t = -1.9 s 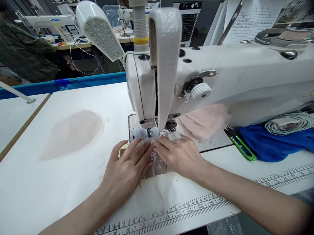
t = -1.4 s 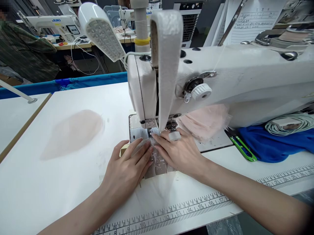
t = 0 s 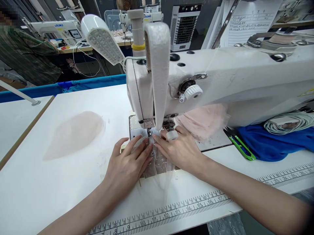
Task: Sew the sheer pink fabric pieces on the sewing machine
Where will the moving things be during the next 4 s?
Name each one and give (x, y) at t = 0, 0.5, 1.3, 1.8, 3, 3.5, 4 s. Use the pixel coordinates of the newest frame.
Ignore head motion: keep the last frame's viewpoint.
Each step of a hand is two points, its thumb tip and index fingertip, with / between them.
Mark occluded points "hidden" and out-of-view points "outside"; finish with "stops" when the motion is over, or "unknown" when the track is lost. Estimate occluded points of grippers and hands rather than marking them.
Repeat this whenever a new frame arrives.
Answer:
sheer pink fabric piece: (158, 164) (158, 164) (155, 162) (155, 163) (153, 158) (152, 152) (150, 144)
left hand: (149, 153)/(154, 144) (149, 152)/(154, 143) (147, 149)/(154, 141) (146, 189)/(146, 191) (151, 169)/(156, 162) (150, 169)/(157, 159) (145, 152)/(153, 143)
right hand: (158, 142)/(156, 137) (159, 140)/(156, 136) (159, 139)/(154, 134) (172, 162)/(176, 171) (162, 159)/(167, 167) (162, 157)/(165, 164) (160, 143)/(156, 146)

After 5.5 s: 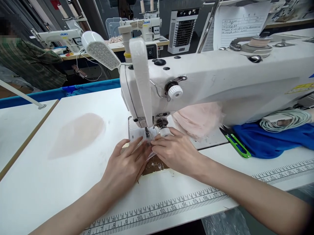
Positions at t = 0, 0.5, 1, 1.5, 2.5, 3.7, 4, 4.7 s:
sheer pink fabric piece: (150, 145) (148, 141) (148, 140) (148, 138) (147, 137) (151, 155) stops
left hand: (147, 155)/(152, 148) (146, 148)/(151, 142) (143, 148)/(151, 143) (143, 147)/(149, 141) (143, 145)/(148, 138) (145, 154)/(151, 143) stops
right hand: (158, 146)/(157, 152) (157, 140)/(157, 146) (156, 141)/(152, 143) (155, 141)/(153, 143) (156, 137)/(154, 139) (154, 141)/(152, 136) stops

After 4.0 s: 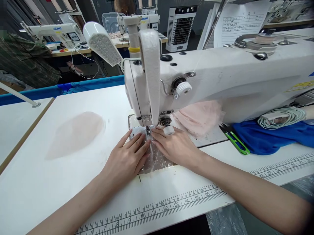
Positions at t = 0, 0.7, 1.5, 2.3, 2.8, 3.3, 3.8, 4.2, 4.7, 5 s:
sheer pink fabric piece: (154, 153) (155, 154) (150, 148) (151, 149) (151, 146) (150, 141) (149, 135) (147, 134) (147, 133) (146, 131)
left hand: (148, 153)/(152, 142) (149, 153)/(152, 140) (147, 158)/(150, 150) (144, 155)/(151, 145) (146, 157)/(154, 147) (146, 158)/(153, 148) (148, 152)/(150, 141) (147, 153)/(148, 143) (147, 146)/(145, 132) (145, 144)/(144, 130)
right hand: (155, 139)/(153, 135) (155, 140)/(154, 136) (157, 149)/(155, 148) (160, 147)/(156, 151) (158, 146)/(154, 145) (158, 148)/(154, 147) (159, 142)/(153, 141) (160, 147)/(152, 143) (160, 141)/(151, 136) (164, 137)/(159, 138)

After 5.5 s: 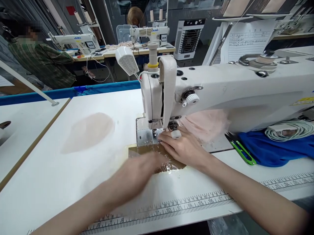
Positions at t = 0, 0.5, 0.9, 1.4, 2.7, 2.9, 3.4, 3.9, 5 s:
sheer pink fabric piece: (123, 171) (145, 167) (148, 162) (146, 163) (149, 161) (151, 161) (153, 160) (152, 161) (150, 168)
left hand: (156, 171)/(167, 166) (149, 144)/(143, 151) (152, 156)/(150, 153) (147, 153)/(149, 151) (150, 149)/(153, 152) (148, 150)/(153, 152) (146, 151)/(153, 151) (145, 153)/(151, 154) (150, 161)/(156, 160)
right hand: (165, 141)/(161, 140) (153, 163)/(156, 163) (150, 163)/(158, 154) (159, 147)/(158, 148) (156, 152)/(160, 153) (156, 151)/(158, 150) (158, 152)/(156, 151) (159, 155)/(157, 155) (168, 172)/(160, 177)

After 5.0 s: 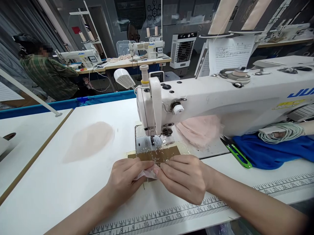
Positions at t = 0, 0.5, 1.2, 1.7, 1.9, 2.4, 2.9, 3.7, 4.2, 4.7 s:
sheer pink fabric piece: (147, 174) (151, 167) (156, 167) (156, 164) (156, 165) (156, 166) (154, 163) (150, 150) stops
left hand: (147, 166)/(153, 165) (146, 159)/(147, 148) (151, 159)/(157, 150) (151, 154)/(157, 146) (151, 154)/(157, 146) (151, 154)/(157, 146) (153, 179)/(151, 174) (152, 153)/(151, 156) (143, 149)/(152, 144) (147, 154)/(143, 162)
right hand: (164, 177)/(156, 183) (157, 154)/(156, 158) (163, 154)/(156, 151) (163, 153)/(159, 150) (164, 153)/(159, 151) (164, 152)/(159, 148) (166, 160)/(157, 157) (161, 145)/(159, 148) (164, 144)/(157, 145) (162, 147)/(158, 150)

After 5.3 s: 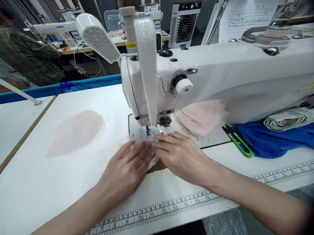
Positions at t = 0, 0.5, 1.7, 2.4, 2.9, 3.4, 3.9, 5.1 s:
sheer pink fabric piece: (150, 150) (150, 144) (147, 139) (146, 135) (145, 138) (146, 147) (150, 143) (150, 143)
left hand: (145, 162)/(155, 154) (145, 158)/(153, 149) (142, 149)/(150, 140) (141, 144)/(149, 136) (148, 153)/(144, 134) (135, 145)/(146, 136) (136, 143)/(151, 139) (138, 147)/(150, 138)
right hand: (161, 150)/(158, 154) (162, 146)/(159, 152) (159, 140)/(154, 143) (158, 137)/(154, 139) (161, 136)/(154, 139) (157, 148)/(150, 149) (153, 142)/(155, 138) (153, 146)/(154, 138)

